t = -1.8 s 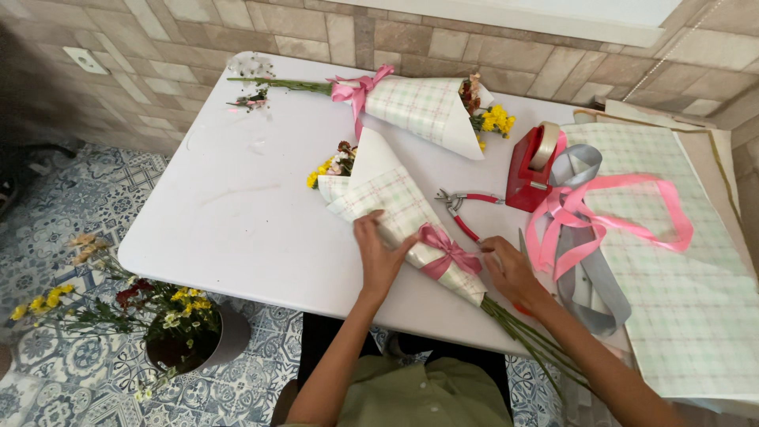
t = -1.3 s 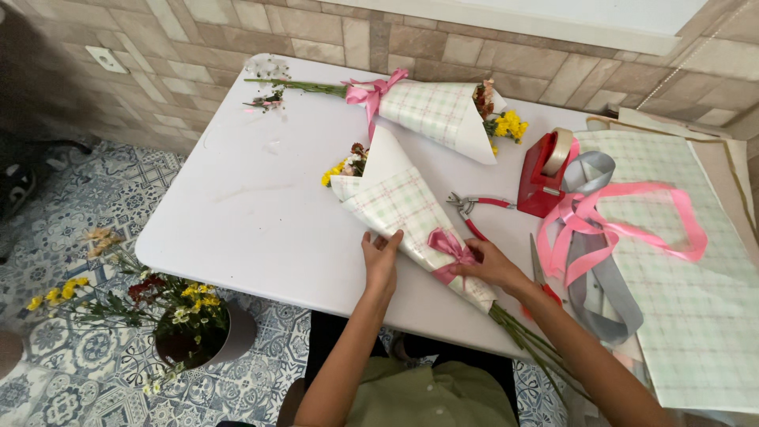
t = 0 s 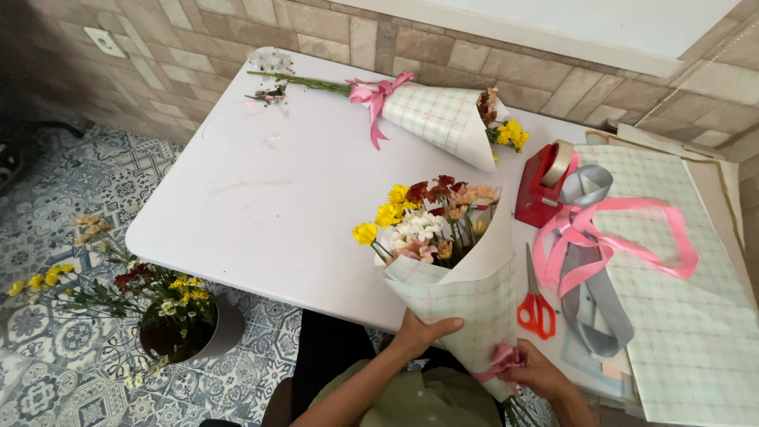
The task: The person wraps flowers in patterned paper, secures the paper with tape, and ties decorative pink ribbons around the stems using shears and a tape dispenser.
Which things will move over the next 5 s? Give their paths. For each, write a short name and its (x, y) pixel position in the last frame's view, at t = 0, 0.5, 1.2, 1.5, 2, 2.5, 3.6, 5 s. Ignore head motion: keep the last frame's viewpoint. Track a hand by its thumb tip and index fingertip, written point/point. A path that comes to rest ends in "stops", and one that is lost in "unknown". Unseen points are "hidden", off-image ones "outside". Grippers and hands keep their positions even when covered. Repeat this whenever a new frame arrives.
plaid-wrapped bouquet with pink bow: (457, 291) (450, 274) (424, 210) (427, 208) (428, 181) (420, 129) (412, 142) (315, 99)
left hand: (463, 327)/(446, 283) (455, 305)/(436, 267) (387, 239)/(398, 228) (460, 309)/(450, 280) (459, 276)/(459, 265) (382, 207)/(385, 207) (346, 109)/(347, 105) (215, 278)/(211, 262)
right hand: (496, 379)/(492, 349) (498, 366)/(498, 344) (447, 233)/(445, 211) (450, 239)/(450, 222) (451, 203)/(451, 194) (430, 149)/(427, 144) (399, 154)/(402, 155) (271, 241)/(275, 226)

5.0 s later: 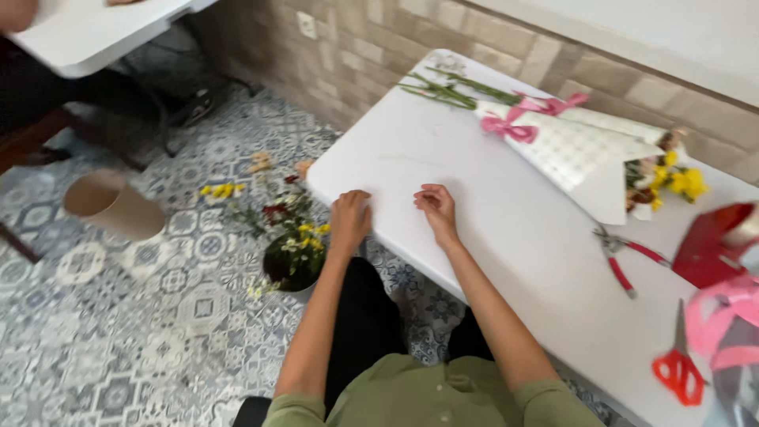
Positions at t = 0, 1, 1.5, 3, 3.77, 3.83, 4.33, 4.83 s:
yellow chrysanthemum stem: (247, 213) (247, 213) (247, 213) (267, 221) (247, 202) (243, 195) (314, 216) (344, 221)
left hand: (367, 214)/(370, 200) (290, 256)/(289, 249) (286, 227)/(253, 235) (289, 234)/(281, 243) (272, 212)/(266, 215) (269, 208)/(264, 211) (301, 224)/(293, 204) (332, 229)/(320, 209)
right hand: (417, 200)/(423, 189) (326, 250)/(322, 246) (307, 253)/(304, 250) (299, 240)/(302, 244) (295, 228)/(292, 216) (296, 228)/(293, 216) (349, 233)/(342, 223) (375, 220)/(380, 218)

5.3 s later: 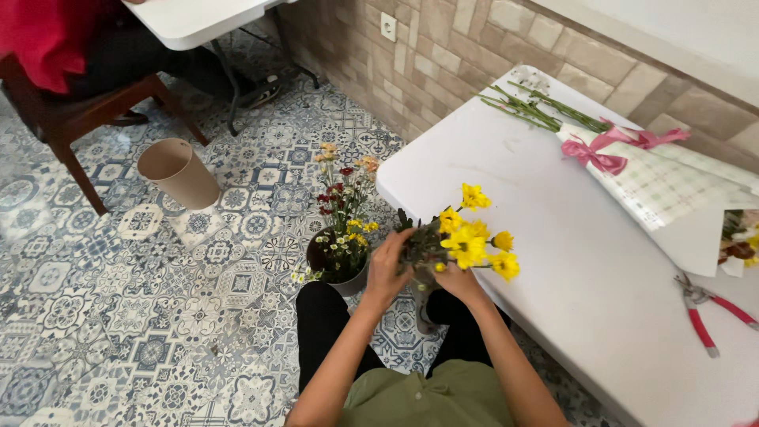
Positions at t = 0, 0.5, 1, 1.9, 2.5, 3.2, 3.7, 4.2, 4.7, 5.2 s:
yellow chrysanthemum stem: (436, 244) (475, 249) (479, 258) (497, 189) (528, 216) (532, 238) (529, 242) (533, 240) (532, 239) (534, 232)
red-handled pruning shears: (704, 306) (704, 306) (704, 306) (704, 306) (704, 306) (704, 306) (704, 306) (681, 293) (683, 289) outside
left hand: (416, 263)/(411, 233) (467, 258)/(459, 237) (472, 273)/(471, 246) (503, 222)/(516, 176) (521, 216)/(509, 204) (501, 245)/(489, 251) (568, 286)/(570, 277) (567, 282)/(569, 275) (564, 277)/(568, 272) (558, 264)/(564, 264)
right hand: (438, 265)/(444, 270) (462, 269)/(459, 266) (474, 283)/(479, 274) (504, 286)/(518, 251) (588, 291)/(596, 269) (582, 283)/(576, 279) (579, 291)/(580, 285) (650, 305)/(687, 289) (656, 310)/(683, 294) (742, 406)/outside

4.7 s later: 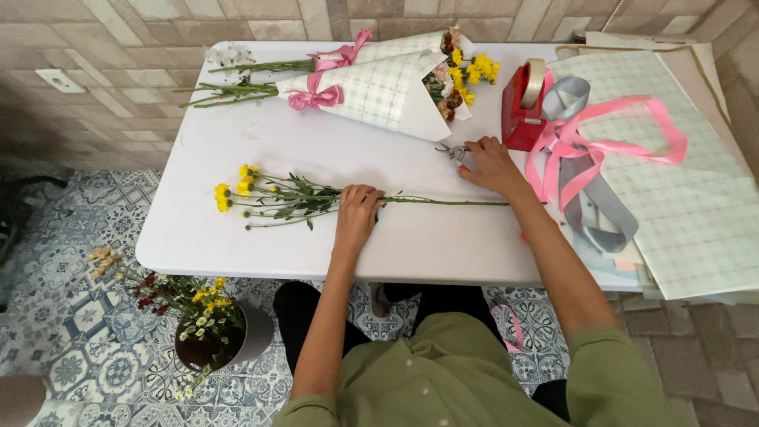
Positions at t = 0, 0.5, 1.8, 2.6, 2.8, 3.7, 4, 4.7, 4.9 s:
yellow chrysanthemum stem: (338, 199) (333, 194) (319, 194) (317, 194) (319, 191) (346, 185) (370, 164) stops
red-handled pruning shears: (457, 153) (543, 201) (538, 228) (539, 220) (531, 216) (418, 173) (420, 166) (426, 195) hidden
left hand: (384, 208)/(384, 201) (372, 202)/(376, 198) (355, 199)/(367, 195) (357, 199)/(367, 195) (356, 193)/(367, 189) (386, 203)/(380, 190) (388, 200)/(380, 182) (249, 292)/(243, 284) (213, 331)/(205, 324)
right hand: (459, 177)/(467, 150) (533, 207)/(538, 184) (532, 221)/(528, 232) (526, 228)/(533, 231) (516, 229)/(534, 221) (418, 184)/(429, 159) (421, 175)/(435, 153) (240, 276)/(244, 272) (208, 303)/(209, 300)

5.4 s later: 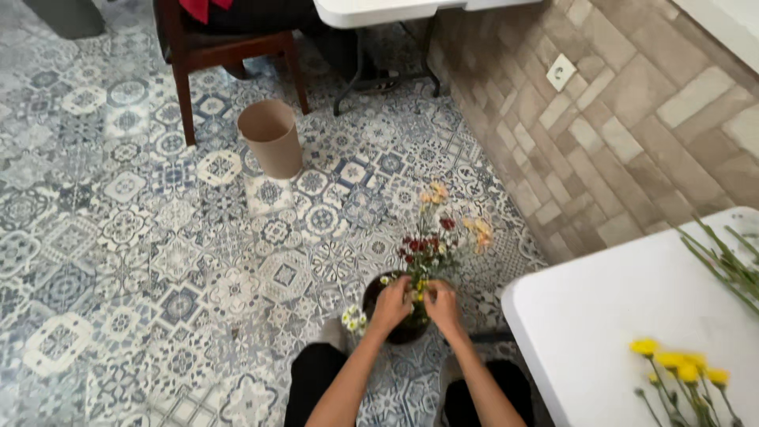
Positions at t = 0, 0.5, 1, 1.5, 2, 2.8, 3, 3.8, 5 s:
dark red chrysanthemum stem: (420, 251) (414, 250) (413, 258) (418, 260) (420, 263) (459, 290) (508, 349) outside outside
left hand: (410, 298)/(412, 284) (411, 267)/(407, 252) (408, 272)/(408, 258) (397, 279)/(403, 266) (400, 292)/(409, 273) (436, 324)/(436, 311) (478, 373)/(479, 360) outside outside
right hand: (426, 294)/(427, 288) (414, 276)/(418, 268) (412, 279)/(413, 276) (416, 277)/(414, 278) (417, 266)/(417, 265) (459, 308)/(458, 300) (508, 376)/(504, 381) outside outside

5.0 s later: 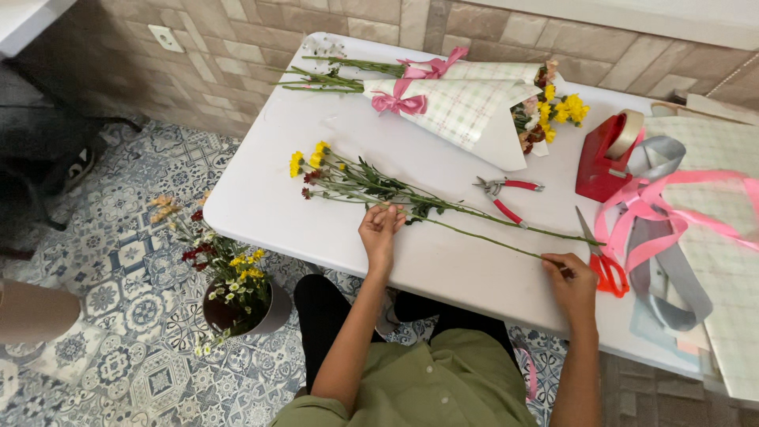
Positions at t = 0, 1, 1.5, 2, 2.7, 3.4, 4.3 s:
dark red chrysanthemum stem: (415, 215) (402, 212) (403, 213) (400, 214) (399, 217) (406, 217) (406, 219)
red-handled pruning shears: (503, 195) (503, 195) (503, 195) (496, 195) (580, 231) (566, 285) (569, 280)
left hand: (392, 209)/(389, 207) (377, 210)/(373, 208) stops
right hand: (545, 264)/(544, 259) (581, 262)/(602, 247) (509, 217)/(512, 186) (501, 223)/(508, 189) (565, 251)/(574, 237) (547, 294)/(547, 297) (552, 283)/(559, 293)

